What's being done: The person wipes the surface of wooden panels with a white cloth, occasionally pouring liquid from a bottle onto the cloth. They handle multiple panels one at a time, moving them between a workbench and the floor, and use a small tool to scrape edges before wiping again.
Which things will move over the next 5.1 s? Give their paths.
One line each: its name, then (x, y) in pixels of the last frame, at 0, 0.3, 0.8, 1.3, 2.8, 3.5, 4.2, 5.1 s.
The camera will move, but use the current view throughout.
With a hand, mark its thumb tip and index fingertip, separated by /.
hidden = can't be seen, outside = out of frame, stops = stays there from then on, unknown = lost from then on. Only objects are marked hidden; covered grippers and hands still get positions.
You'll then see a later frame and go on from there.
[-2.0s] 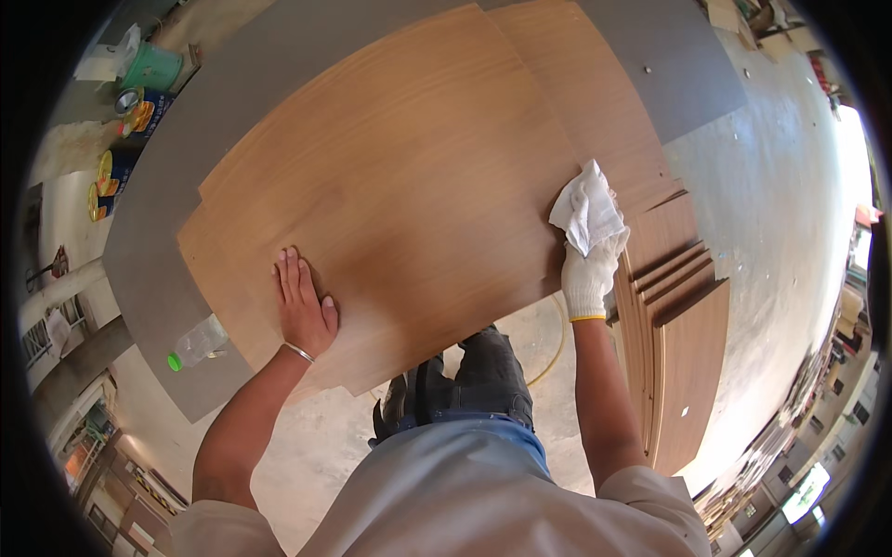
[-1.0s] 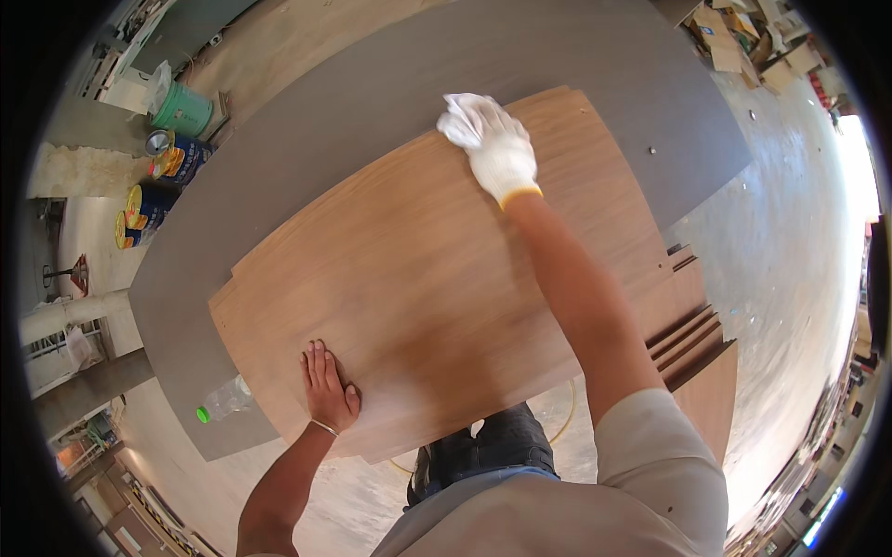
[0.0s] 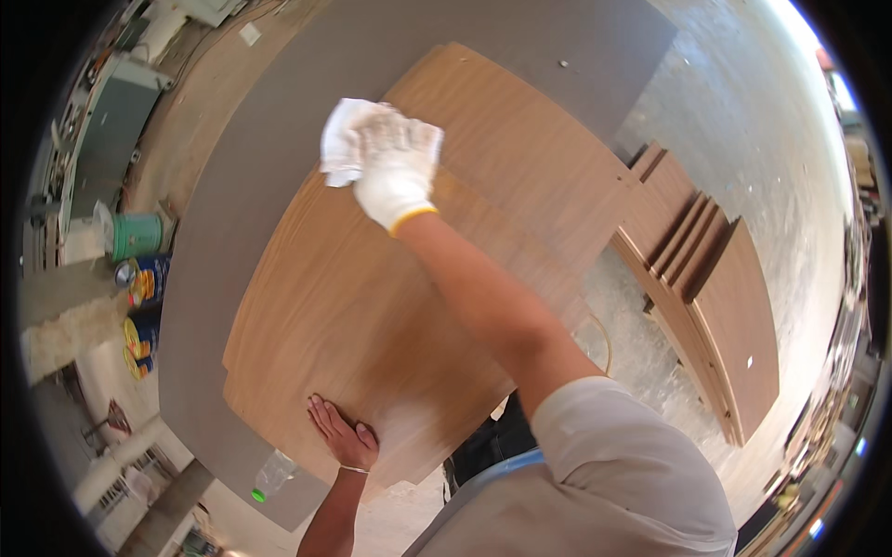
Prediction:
white cloth: (357, 141) (447, 214) (515, 243) (306, 200) (235, 358) (270, 410) (475, 419) (452, 392)
brown wooden panel: (374, 313) (378, 307) (362, 314) (365, 339) (347, 362) (369, 355) (374, 325) (376, 337)
left hand: (359, 422)/(326, 399) (361, 425)/(328, 402) (372, 427)/(338, 404) (378, 425)/(344, 404) (381, 404)/(352, 384) (461, 431)/(437, 410) (518, 434)/(499, 417) (463, 418)/(432, 397)
right hand: (372, 154)/(370, 129) (470, 234)/(458, 203) (533, 271)/(522, 234) (314, 200)/(305, 180) (251, 362)/(231, 356) (285, 410)/(257, 414) (499, 421)/(476, 427) (479, 392)/(451, 384)

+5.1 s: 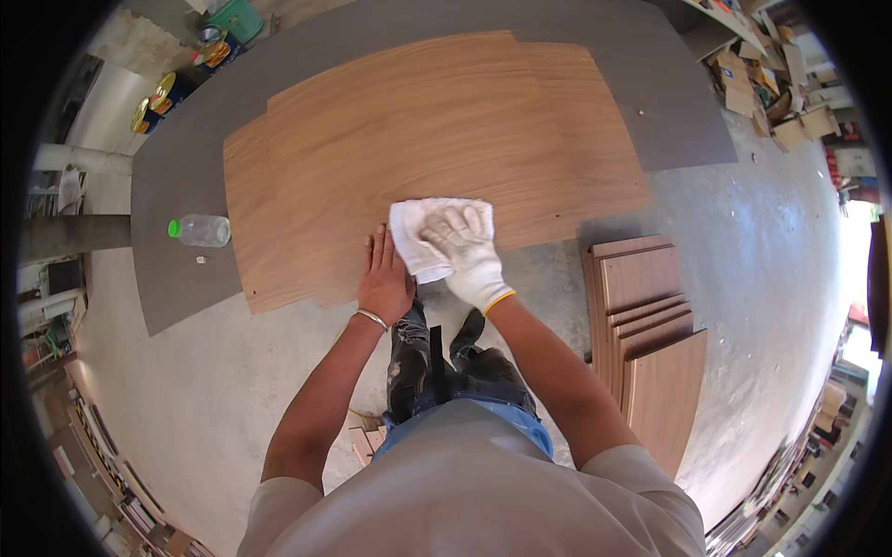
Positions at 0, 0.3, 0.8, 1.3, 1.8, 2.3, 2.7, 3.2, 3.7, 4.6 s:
white cloth: (429, 235) (608, 191) (554, 381) (511, 426) (487, 458) (511, 494) (414, 482) (491, 538) (511, 528) (523, 529)
brown wooden panel: (407, 156) (437, 152) (458, 190) (488, 248) (626, 338) (661, 531) (651, 548) (643, 541) (645, 528) (637, 530)
left hand: (411, 281)/(405, 236) (444, 263)/(426, 202) (414, 300)/(424, 267) (392, 286)/(415, 242) (497, 229)/(512, 188) (698, 439)/(702, 436) (679, 502)/(681, 500) (669, 504)/(668, 502) (631, 477)/(649, 462) (604, 482)/(613, 483)
right hand: (450, 250)/(434, 229) (601, 214)/(602, 216) (547, 381)/(547, 377) (509, 427)/(507, 423) (486, 457)/(484, 451) (511, 496)/(507, 487) (422, 483)/(418, 476) (494, 541)/(486, 535) (513, 533)/(505, 527) (524, 534)/(518, 528)

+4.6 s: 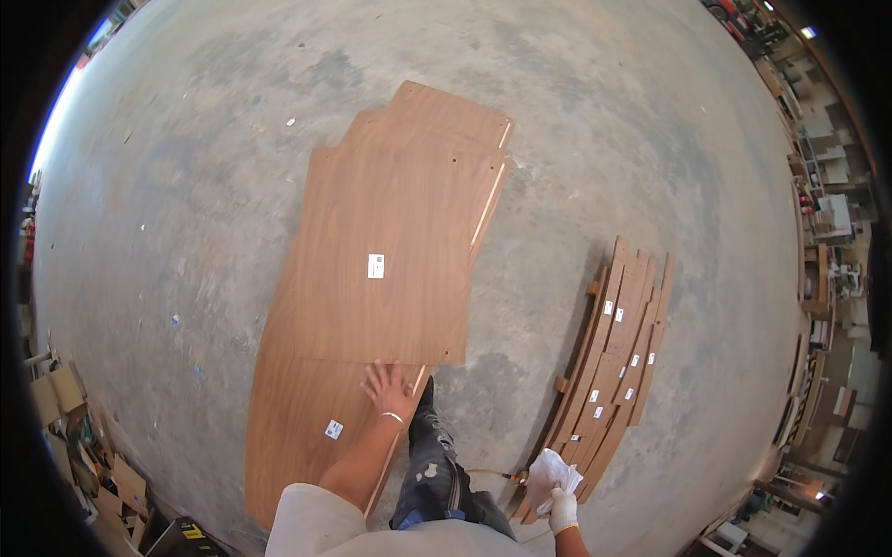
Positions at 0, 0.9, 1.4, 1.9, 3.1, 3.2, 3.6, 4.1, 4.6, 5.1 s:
white cloth: (551, 479) (550, 465) (569, 459) (507, 382) outside outside outside outside outside outside
brown wooden panel: (387, 251) (375, 251) (367, 251) (388, 305) hidden hidden hidden hidden hidden hidden
right hand: (555, 485)/(553, 483) (554, 472)/(554, 469) (574, 462)/(571, 458) (515, 382)/(503, 372) outside outside outside outside outside outside

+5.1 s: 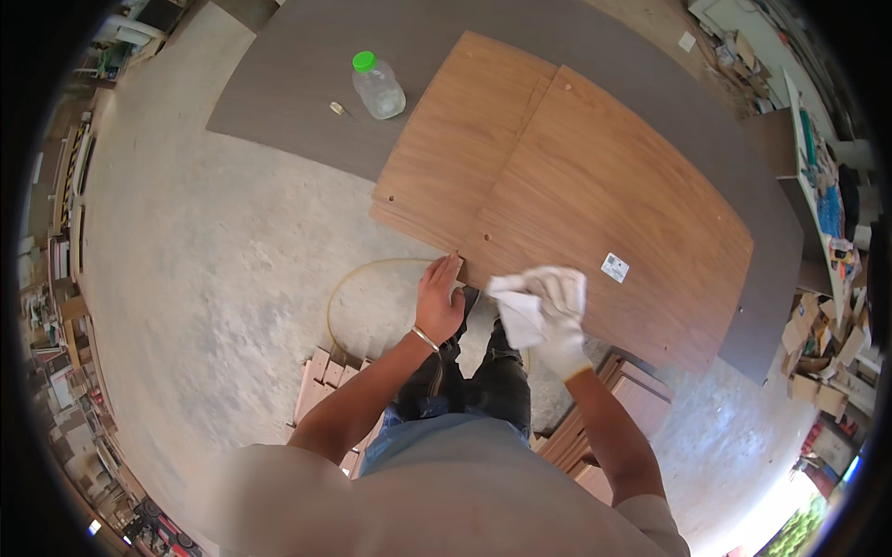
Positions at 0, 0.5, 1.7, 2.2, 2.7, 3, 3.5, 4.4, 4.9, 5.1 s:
white cloth: (530, 302) (481, 223) (447, 248) (513, 137) (548, 71) (553, 74) (650, 145) (688, 178) (639, 143) (715, 199)
brown wooden panel: (613, 209) (624, 214) (607, 213) (607, 206) (609, 212) (612, 215) (604, 210) (621, 213) (636, 223) (633, 218)
left hand: (457, 290)/(459, 258) (562, 327)/(574, 295) (550, 324)/(558, 290) (547, 329)/(561, 290) (544, 331)/(558, 293) (542, 334)/(560, 295) (539, 335)/(553, 298) (524, 333)/(542, 293) (518, 327)/(539, 286) (519, 327)/(539, 286)
right hand: (532, 306)/(534, 279) (490, 226)/(471, 209) (455, 259)/(436, 244) (506, 162)/(490, 145) (548, 80)/(545, 68) (554, 79)/(561, 64) (654, 152)/(657, 132) (691, 186)/(692, 165) (647, 156)/(649, 142) (710, 204)/(716, 189)

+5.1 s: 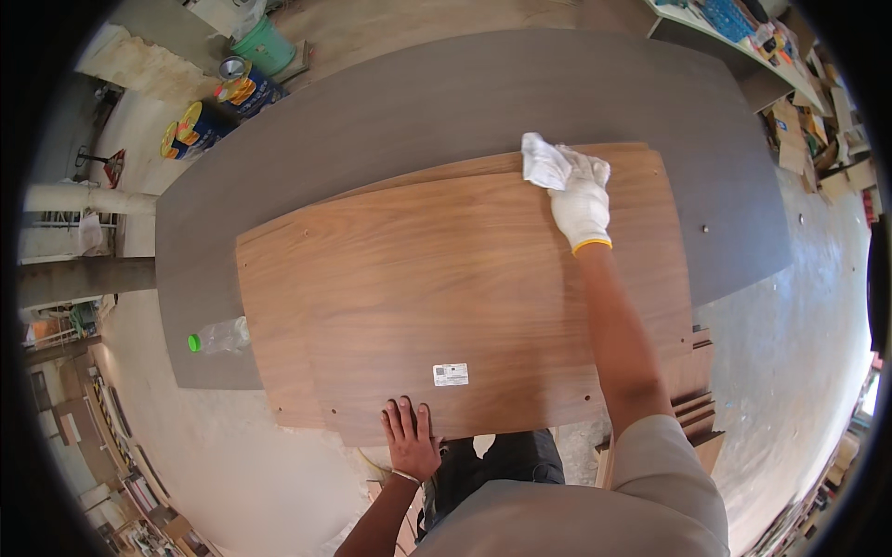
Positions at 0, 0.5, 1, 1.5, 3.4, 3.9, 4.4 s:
white cloth: (555, 163) (430, 190) (526, 169) (304, 257) (544, 505) (572, 464) (514, 519)
brown wooden panel: (453, 292) (451, 296) (442, 296) (440, 295) (465, 493) (402, 190) (439, 288)
left hand: (437, 438)/(420, 405) (435, 438)/(419, 405) (450, 439)/(436, 407) (460, 432)/(449, 401) (435, 496)/(450, 478) (253, 70)/(249, 56) (364, 158)/(352, 166)
right hand: (551, 176)/(548, 149) (452, 187)/(443, 165) (529, 180)/(523, 144) (314, 270)/(303, 256) (550, 499)/(558, 492) (564, 476)/(572, 465) (516, 519)/(520, 512)

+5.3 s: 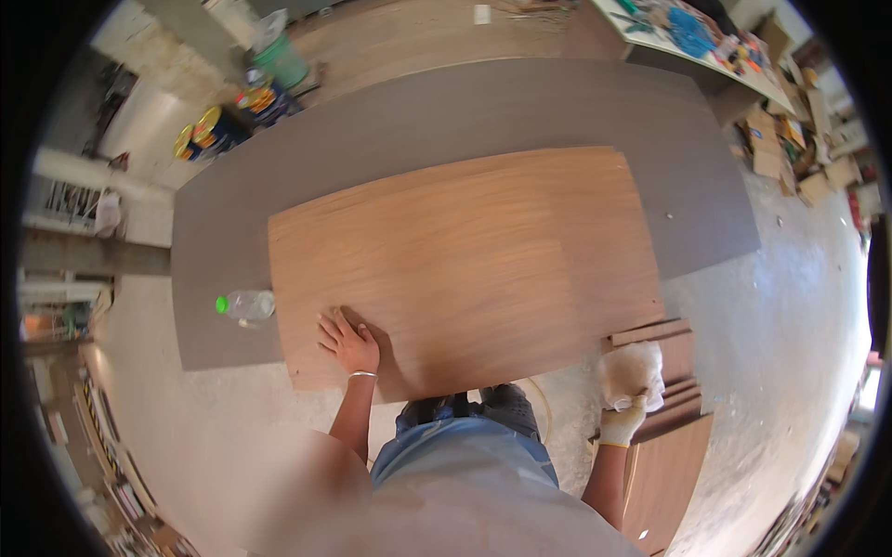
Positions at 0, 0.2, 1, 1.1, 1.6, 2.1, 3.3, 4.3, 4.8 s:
white cloth: (631, 375) (629, 345) (461, 314) (442, 307) (365, 297) (340, 291) (561, 370) (534, 193) (540, 206)
brown wooden panel: (439, 276) (465, 273) (450, 276) stops
clear plastic bottle with green cap: (248, 305) (248, 305) (246, 286) (253, 266) (228, 283) (201, 284) (252, 296) stops
left hand: (362, 323)/(339, 307) (349, 351)/(335, 349) (268, 285)/(250, 277) (279, 275)/(260, 261) (269, 282)/(272, 273) (235, 277)/(237, 274) (276, 320)/(259, 317) (481, 306)/(473, 273) (484, 305)/(474, 274)
right hand: (646, 389)/(637, 375) (652, 358)/(639, 340) (486, 323)/(484, 299) (464, 315)/(462, 294) (386, 289)/(372, 282) (357, 289)/(345, 279) (591, 386)/(580, 353) (534, 217)/(540, 192) (538, 228)/(540, 198)

